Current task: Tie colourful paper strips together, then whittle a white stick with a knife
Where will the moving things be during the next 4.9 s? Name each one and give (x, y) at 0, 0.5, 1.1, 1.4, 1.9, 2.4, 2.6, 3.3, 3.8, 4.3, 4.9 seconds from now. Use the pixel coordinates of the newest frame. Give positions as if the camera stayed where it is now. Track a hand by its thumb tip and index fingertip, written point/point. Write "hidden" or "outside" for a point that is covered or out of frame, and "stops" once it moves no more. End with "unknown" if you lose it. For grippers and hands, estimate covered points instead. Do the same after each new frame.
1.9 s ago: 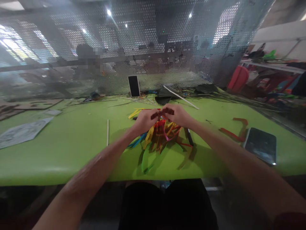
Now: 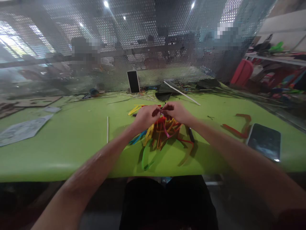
bundle of colourful paper strips: (162, 130) (161, 130) (161, 129) (163, 121) (160, 129) (162, 126) (160, 132) (161, 129) stops
left hand: (159, 113)/(160, 114) (159, 114)/(159, 115) (156, 107)/(156, 109) (179, 148)/(189, 147) (171, 120)/(170, 117) (214, 200)/(242, 219) (175, 123)/(180, 123) (158, 113)/(159, 116) (158, 113)/(160, 114) (163, 111)/(160, 112) (162, 112)/(160, 113)
right hand: (158, 112)/(163, 112) (158, 114)/(162, 115) (164, 109)/(165, 109) (168, 104)/(170, 104) (168, 106)/(168, 106) (166, 105)/(169, 106) (165, 109)/(166, 108) (164, 113)/(163, 113) (164, 112)/(163, 114) (162, 111)/(163, 112) (160, 113)/(163, 113)

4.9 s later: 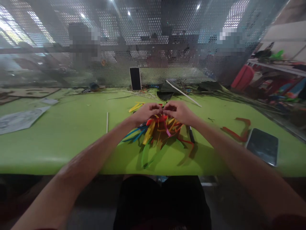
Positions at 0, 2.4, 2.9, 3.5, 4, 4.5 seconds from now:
bundle of colourful paper strips: (161, 129) (161, 126) (156, 121) (168, 118) (170, 116) (147, 106)
slim black knife: (191, 134) (191, 134) (193, 128) (196, 121) (197, 117) (189, 111)
left hand: (164, 112)/(162, 112) (147, 178)/(151, 174) (140, 142)/(142, 140) (163, 141)/(172, 120) (166, 122)/(170, 116) (147, 103)/(150, 100)
right hand: (162, 112)/(164, 112) (185, 145)/(187, 144) (174, 124)/(171, 125) unknown

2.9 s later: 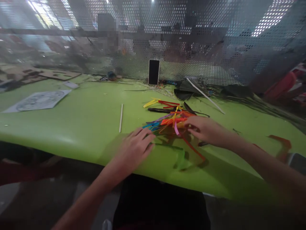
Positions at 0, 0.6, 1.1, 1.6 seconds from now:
bundle of colourful paper strips: (172, 123) (187, 123) (187, 119) (165, 105)
slim black knife: (214, 139) (217, 131) (218, 126) (210, 118)
left hand: (153, 143)/(155, 140) (176, 146)/(190, 124) (182, 125)/(186, 119) (165, 102)/(168, 98)

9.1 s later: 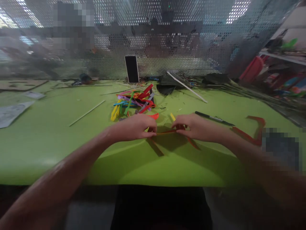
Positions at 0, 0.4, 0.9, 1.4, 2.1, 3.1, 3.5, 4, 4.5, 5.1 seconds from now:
yellow paper strip: (165, 132) (166, 130) (162, 130) (162, 130) (163, 133) (164, 133) (164, 132) (166, 136) (168, 142) (170, 149)
red paper strip: (165, 134) (165, 131) (161, 132) (161, 131) (162, 134) (164, 134) (163, 134) (162, 135) (175, 156) (160, 144)
left hand: (155, 134)/(153, 136) (155, 130)/(154, 131) (147, 122)/(150, 122) (145, 128)/(141, 126) (147, 131)/(145, 129) (149, 132)/(144, 132) (149, 132)/(144, 133) (152, 129)/(142, 136) (154, 127)/(149, 131) (157, 134)/(158, 137)
right hand: (177, 130)/(173, 131) (181, 132)/(176, 131) (176, 132)/(174, 130) (182, 128)/(176, 129) (184, 133)/(180, 136) (186, 132)/(180, 137) (180, 132)/(180, 134) (181, 132)/(176, 131) (179, 126)/(174, 126) (178, 132)/(175, 135)

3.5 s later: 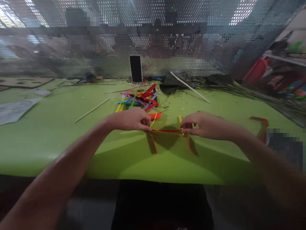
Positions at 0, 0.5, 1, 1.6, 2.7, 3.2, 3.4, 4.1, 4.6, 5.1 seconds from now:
yellow paper strip: (166, 131) (169, 134) (170, 141) (172, 147) (176, 142) (172, 147) (176, 149) stops
red paper strip: (166, 132) (165, 132) (178, 153) (163, 142) (164, 142) (163, 141) (166, 139) (168, 140) (165, 143) (169, 145)
left hand: (152, 129)/(147, 131) (155, 127)/(145, 134) (157, 125)/(152, 129) (160, 132)/(161, 135) (159, 132)/(158, 135) (156, 132)/(158, 133) (155, 145)/(160, 146) (159, 148)/(157, 149) (149, 139)/(145, 131) (152, 148)/(154, 149)
right hand: (183, 131)/(182, 133) (183, 131)/(179, 130) (182, 124)/(177, 124) (181, 131)/(178, 134) (180, 126)/(175, 124) (180, 130)/(177, 131) (180, 130)/(177, 133) (181, 129)/(177, 135) stops

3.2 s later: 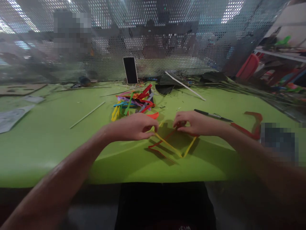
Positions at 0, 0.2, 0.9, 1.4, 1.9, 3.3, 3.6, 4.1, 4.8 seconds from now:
yellow paper strip: (171, 146) (174, 148) (174, 148) (174, 148) (174, 148) (174, 148) (174, 148) (177, 143) (185, 141)
red paper strip: (162, 141) (164, 138) (164, 139) (161, 142) (165, 144) (171, 144) (169, 146) (170, 142) (167, 137)
left hand: (154, 133)/(155, 133) (153, 146)/(158, 146) (157, 149)/(155, 150) (146, 140)/(143, 132) (150, 149)/(153, 149) (163, 153)/(167, 153) (164, 153)/(167, 154) (164, 152)/(166, 152) (157, 145)/(163, 140)
right hand: (177, 129)/(174, 130) (177, 129)/(175, 132) (178, 128)/(175, 134) (178, 130)/(176, 136) (178, 130)/(175, 135) (177, 124)/(169, 126) (175, 125)/(169, 126) (178, 122)/(171, 125) (180, 121)/(173, 122)

